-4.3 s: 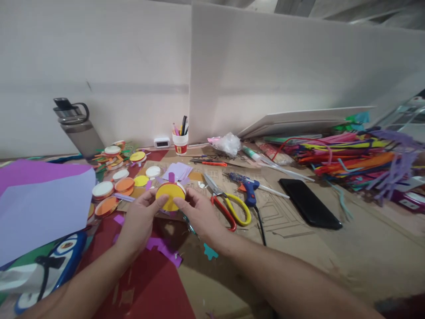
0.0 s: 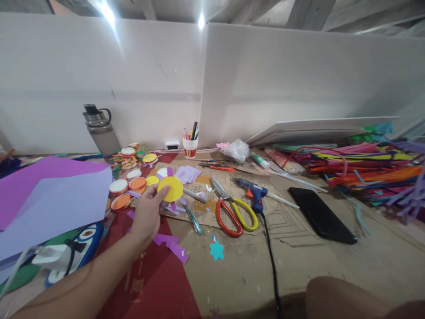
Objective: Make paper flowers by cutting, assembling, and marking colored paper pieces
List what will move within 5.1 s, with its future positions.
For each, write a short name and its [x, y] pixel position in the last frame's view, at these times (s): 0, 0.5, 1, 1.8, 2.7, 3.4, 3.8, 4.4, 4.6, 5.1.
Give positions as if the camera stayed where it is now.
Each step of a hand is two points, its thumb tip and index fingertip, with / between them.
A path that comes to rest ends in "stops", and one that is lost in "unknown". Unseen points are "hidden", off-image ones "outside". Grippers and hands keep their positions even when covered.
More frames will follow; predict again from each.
yellow paper flower with purple strips: [171, 189] [170, 188] [166, 187] [171, 190] [167, 188] [151, 179] [156, 179] [158, 182] [157, 182] [169, 192]
gray marker pen: [195, 196] [195, 196] [195, 196] [195, 196] [195, 196] [195, 196] [189, 193] [198, 190] stops

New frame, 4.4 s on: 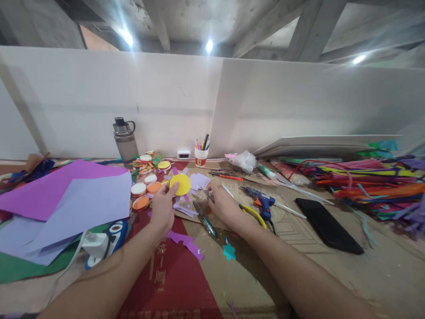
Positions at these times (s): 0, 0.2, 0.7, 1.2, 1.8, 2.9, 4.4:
yellow paper flower with purple strips: [180, 184] [180, 184] [189, 194] [198, 203] [195, 200] [190, 209] [190, 209]
gray marker pen: [210, 195] [210, 191] [209, 194] [214, 194] [221, 193] [195, 196] [193, 198]
left hand: [182, 183]/[179, 182] [181, 183]/[179, 181] [188, 191]/[187, 190] [198, 201]/[196, 202] [196, 197]/[194, 197] [191, 193]/[193, 195] [187, 191]/[187, 204]

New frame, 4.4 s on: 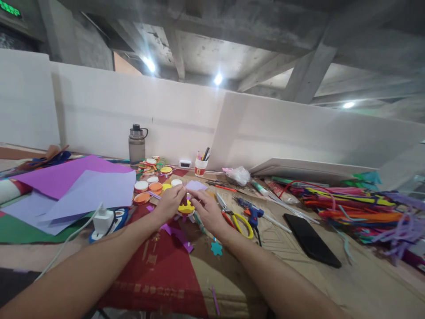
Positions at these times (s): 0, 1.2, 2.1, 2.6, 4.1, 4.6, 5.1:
yellow paper flower with purple strips: [187, 207] [187, 207] [192, 200] [193, 193] [180, 183] [195, 202] [194, 208]
gray marker pen: [191, 195] [194, 199] hidden hidden hidden [238, 175] [212, 202]
left hand: [186, 187]/[185, 199] [182, 182]/[180, 195] [186, 186]/[183, 198] [191, 190]/[189, 198] [182, 182]/[181, 182] [195, 200]/[193, 200] [192, 207]/[189, 206]
right hand: [192, 199]/[184, 191] [190, 203]/[194, 195] [189, 205]/[195, 189] [191, 202]/[198, 181] [212, 192]/[205, 185] [230, 174]/[227, 172] [212, 204]/[212, 201]

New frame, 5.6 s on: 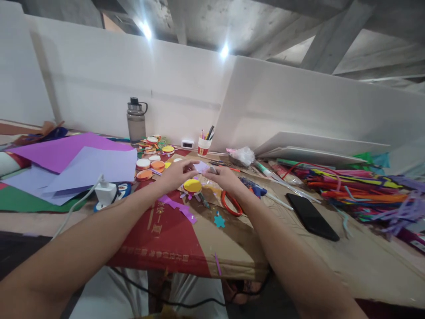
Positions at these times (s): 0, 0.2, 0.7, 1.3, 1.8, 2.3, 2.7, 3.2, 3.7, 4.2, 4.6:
gray marker pen: [210, 172] [207, 175] [225, 163] [220, 161] [215, 164] [215, 164] [217, 166] [218, 163] [224, 159] [209, 185] [209, 185]
left hand: [197, 172]/[200, 165] [199, 178]/[203, 175] [197, 166]/[193, 166] [195, 165]/[192, 163] [196, 166]/[192, 165] [197, 167]/[193, 167] [197, 167]/[193, 167] [199, 165]/[196, 164] [196, 162]/[194, 167] [192, 186]/[185, 187] [194, 186]/[187, 188]
right hand: [203, 173]/[206, 179] [199, 178]/[201, 182] [224, 153]/[215, 158] [214, 157]/[213, 159] [210, 161]/[208, 163] [210, 161]/[209, 164] [209, 163]/[209, 165] [213, 160]/[211, 162] [223, 154]/[222, 160] [210, 173]/[212, 169] [196, 188]/[202, 189]

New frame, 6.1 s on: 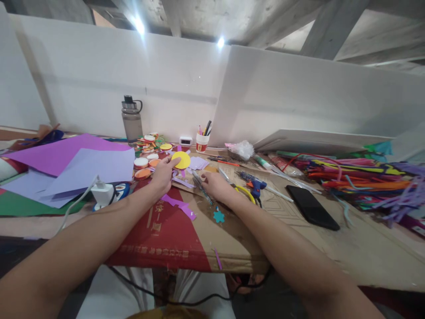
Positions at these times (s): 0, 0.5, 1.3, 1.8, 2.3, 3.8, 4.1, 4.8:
yellow paper flower with purple strips: [181, 160] [181, 162] [186, 168] [185, 169] [186, 170] [185, 176] stops
left hand: [184, 159]/[179, 160] [184, 160]/[180, 161] [187, 167]/[185, 169] [184, 167]/[182, 167] [185, 166]/[183, 169] [182, 172]/[182, 161] [181, 171]/[184, 163] [185, 154]/[187, 159]
right hand: [203, 183]/[200, 182] [207, 182]/[208, 184] [206, 175]/[204, 177] [204, 167]/[199, 168] [207, 170]/[202, 171] [207, 122]/[210, 120] unknown

